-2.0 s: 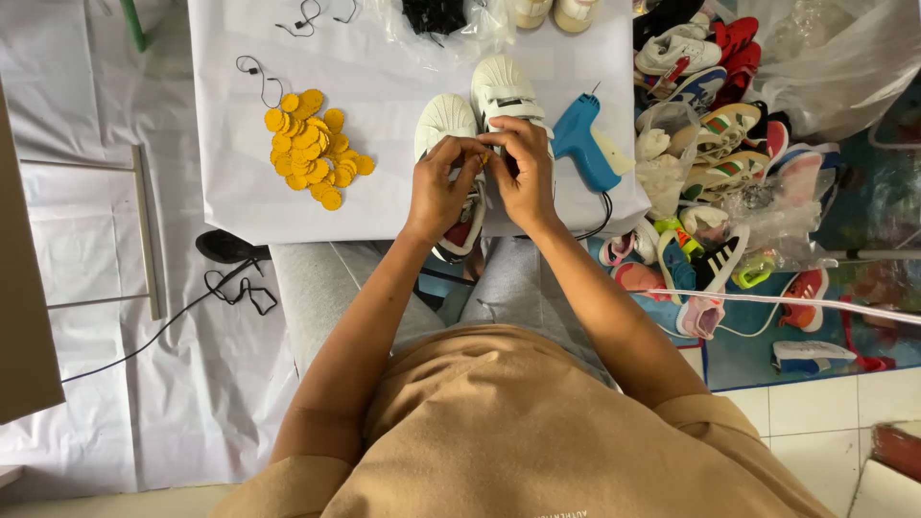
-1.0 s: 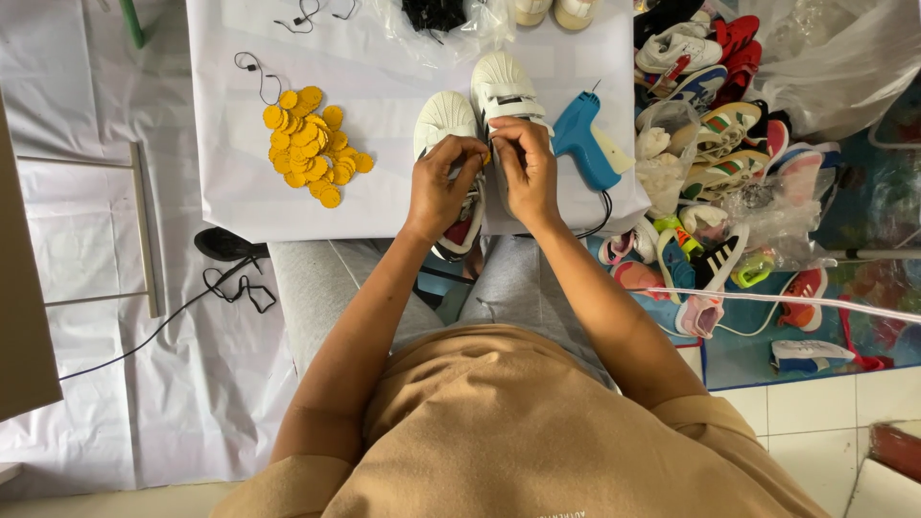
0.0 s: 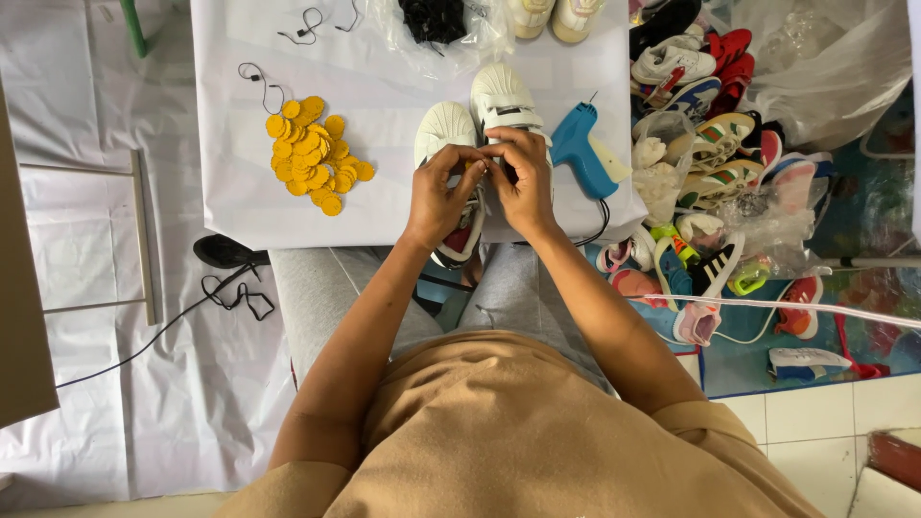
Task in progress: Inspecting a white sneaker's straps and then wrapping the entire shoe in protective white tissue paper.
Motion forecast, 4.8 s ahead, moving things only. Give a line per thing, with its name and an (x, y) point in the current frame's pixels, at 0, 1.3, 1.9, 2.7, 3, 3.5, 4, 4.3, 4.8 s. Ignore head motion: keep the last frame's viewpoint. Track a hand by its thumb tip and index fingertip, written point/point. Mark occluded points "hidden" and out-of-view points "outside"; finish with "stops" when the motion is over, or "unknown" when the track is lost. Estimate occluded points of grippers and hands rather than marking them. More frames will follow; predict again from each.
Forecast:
round yellow tag: hidden (454, 156) (435, 142) hidden hidden hidden hidden hidden (478, 211)
thin black tag string: (486, 160) (467, 157) (466, 139) (491, 146) (495, 152) (490, 160) (487, 165) (477, 165) (473, 169)
left hand: (482, 162)/(483, 158) (439, 139)/(456, 144) (412, 125)/(426, 134) (431, 159)/(436, 157) (432, 165)/(437, 160) (423, 164)/(428, 158) (416, 165)/(429, 153) (440, 168)/(452, 150) (454, 172)/(466, 161)
right hand: (487, 159)/(480, 154) (475, 159)/(475, 160) (500, 140)/(487, 154) (562, 131)/(564, 134) (574, 129)/(574, 126) (573, 139)/(566, 137) (568, 144)/(557, 140) (537, 146)/(525, 146) (483, 157)/(473, 164)

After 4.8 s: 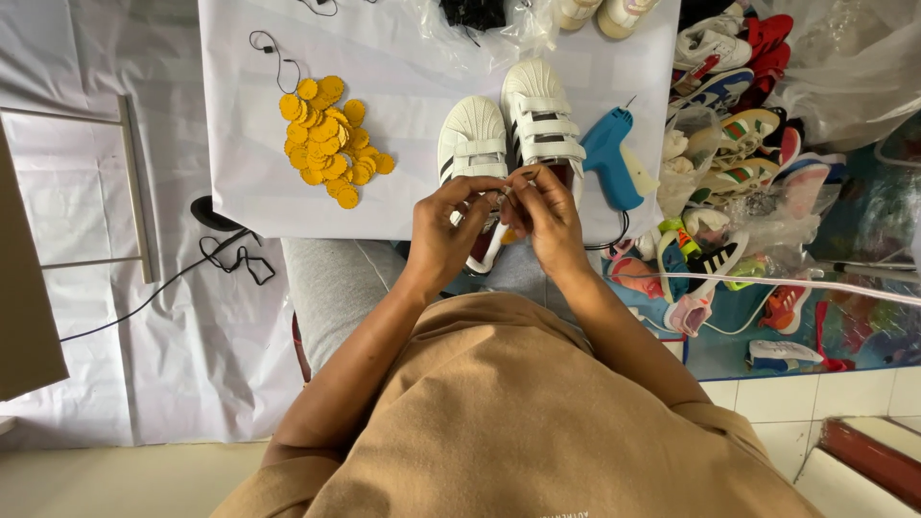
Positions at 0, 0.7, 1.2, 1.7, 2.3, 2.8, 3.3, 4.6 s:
thin black tag string: (508, 193) (503, 199) (500, 204) (498, 203) (496, 200) (492, 200) (490, 198) (496, 178)
left hand: (490, 198)/(504, 189) (504, 211)/(507, 203) (496, 205)/(500, 200) (492, 203)/(493, 199) (486, 196)/(475, 201) (457, 206)/(469, 204) (459, 212)/(460, 205) (482, 182)/(486, 162)
right hand: (518, 177)/(506, 182) (501, 215)/(492, 214) (504, 208)/(498, 201) (505, 207)/(501, 205) (510, 206)/(506, 204) (516, 206)/(513, 202) (515, 205)/(513, 203) (507, 182)/(506, 183)

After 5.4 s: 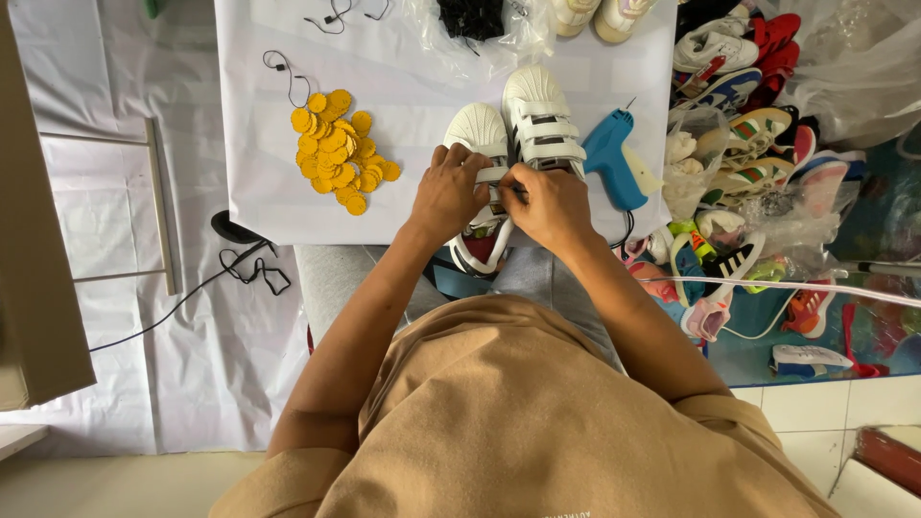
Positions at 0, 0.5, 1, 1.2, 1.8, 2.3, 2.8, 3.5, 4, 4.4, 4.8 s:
left hand: (482, 188)/(486, 167) (483, 189)/(487, 168) (489, 187)/(484, 170) (489, 188)/(484, 170) (486, 189)/(481, 171) (484, 190)/(480, 174) (482, 192)/(476, 175) (477, 191)/(477, 175) (475, 189)/(479, 167) (466, 211)/(467, 187) (475, 210)/(480, 189)
right hand: (503, 189)/(508, 188) (501, 186)/(506, 194) (495, 190)/(502, 192) (494, 188)/(502, 191) (492, 190)/(501, 191) (492, 192)/(500, 189) (491, 192)/(499, 189) (491, 195)/(497, 191) (491, 195)/(495, 189) (516, 193)/(504, 179) (523, 209)/(518, 186)

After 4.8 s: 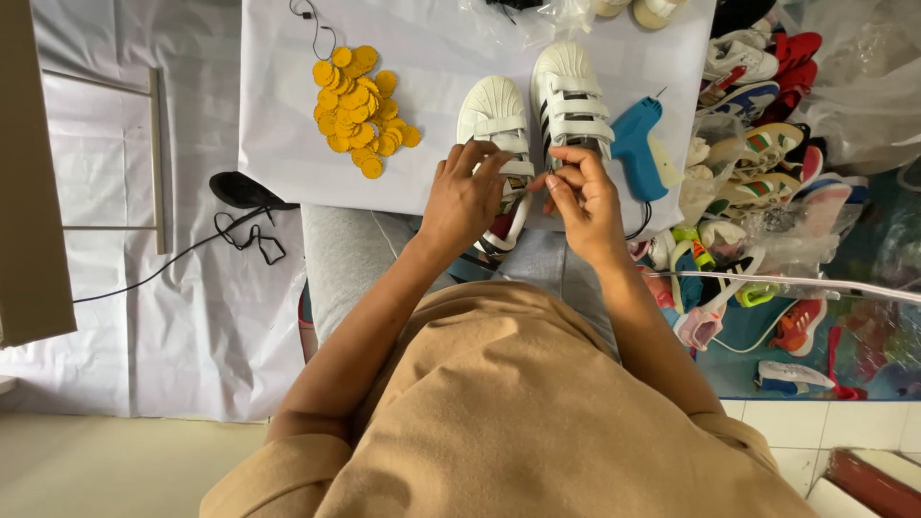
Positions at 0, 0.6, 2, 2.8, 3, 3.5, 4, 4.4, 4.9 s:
left hand: (499, 178)/(508, 157) (530, 195)/(534, 180) (527, 174)/(529, 168) (494, 170)/(503, 162) (495, 182)/(504, 163) (495, 189)/(509, 163) (500, 191)/(511, 163) (506, 188)/(511, 163) (503, 188)/(498, 162)
right hand: (552, 179)/(549, 155) (536, 196)/(532, 165) (532, 195)/(522, 177) (525, 196)/(525, 198) (522, 197)/(519, 198) (517, 197)/(519, 198) (514, 186)/(519, 187) stops

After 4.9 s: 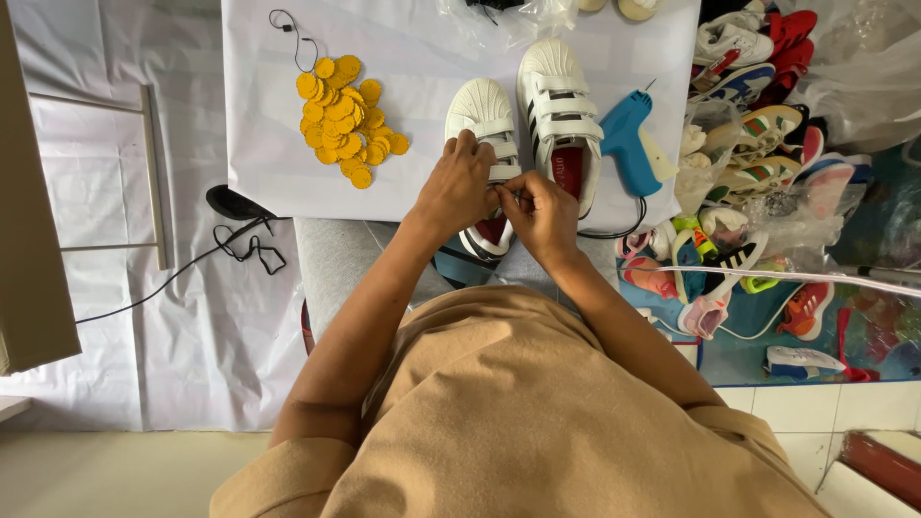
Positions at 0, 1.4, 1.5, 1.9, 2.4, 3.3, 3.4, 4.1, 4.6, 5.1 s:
round yellow tag: hidden hidden hidden (502, 193) (497, 192) (513, 189) (516, 191) (521, 175) (499, 171) (500, 172)
thin black tag string: hidden (501, 171) (499, 171) (495, 163) (502, 155) (497, 154) (495, 156) (505, 156) (520, 157) (517, 155)
left hand: (492, 193)/(486, 167) (465, 175)/(471, 166) (470, 175)/(472, 165) (452, 136)/(460, 134) (468, 131)/(472, 127) (453, 140)/(456, 136) (453, 139)/(458, 136) (478, 148)/(479, 138) (494, 155)/(493, 133) (506, 162)/(508, 147)
right hand: (497, 189)/(506, 191) (525, 197)/(520, 180) (524, 198)/(519, 180) (563, 181)/(544, 159) (525, 175)/(523, 158) (502, 192)/(521, 166) (506, 193)/(519, 166) (530, 165)/(529, 140) (537, 152)/(531, 131) (527, 151)/(524, 138)

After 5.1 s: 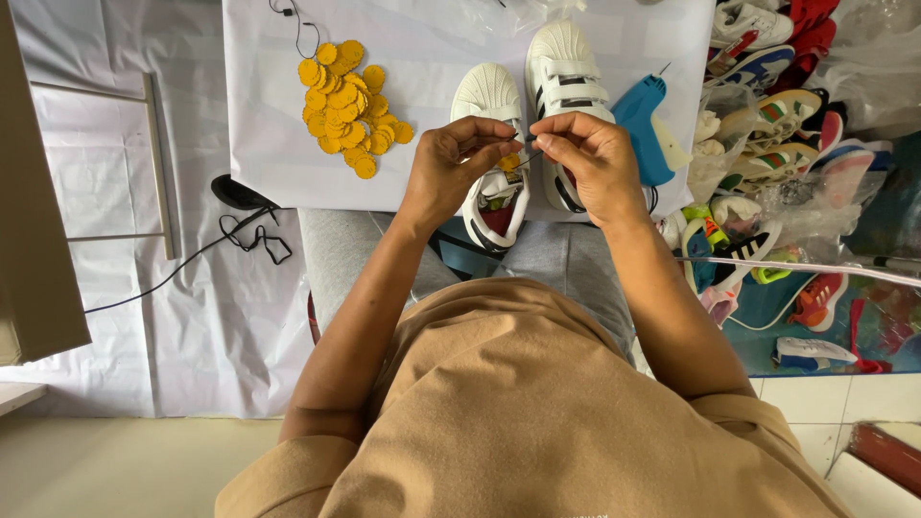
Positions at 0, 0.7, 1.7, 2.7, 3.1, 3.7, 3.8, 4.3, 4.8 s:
thin black tag string: (525, 144) (523, 147) (526, 148) (520, 152) (524, 149) (524, 148) (524, 148) (524, 148) (506, 140)
left hand: (514, 151)/(516, 135) (520, 154)/(521, 147) (520, 156)/(519, 152) (518, 154)/(515, 148) (522, 161)/(519, 154) (520, 160)/(516, 157) (521, 160)/(517, 158) (518, 157)/(517, 147) (478, 155)/(479, 146)
right hand: (535, 140)/(533, 126) (527, 152)/(527, 137) (543, 146)/(535, 135) (520, 166)/(521, 147) (541, 148)/(531, 144) (540, 147)/(532, 143) (539, 149)/(532, 145) (538, 147)/(529, 136) (555, 144)/(550, 133)

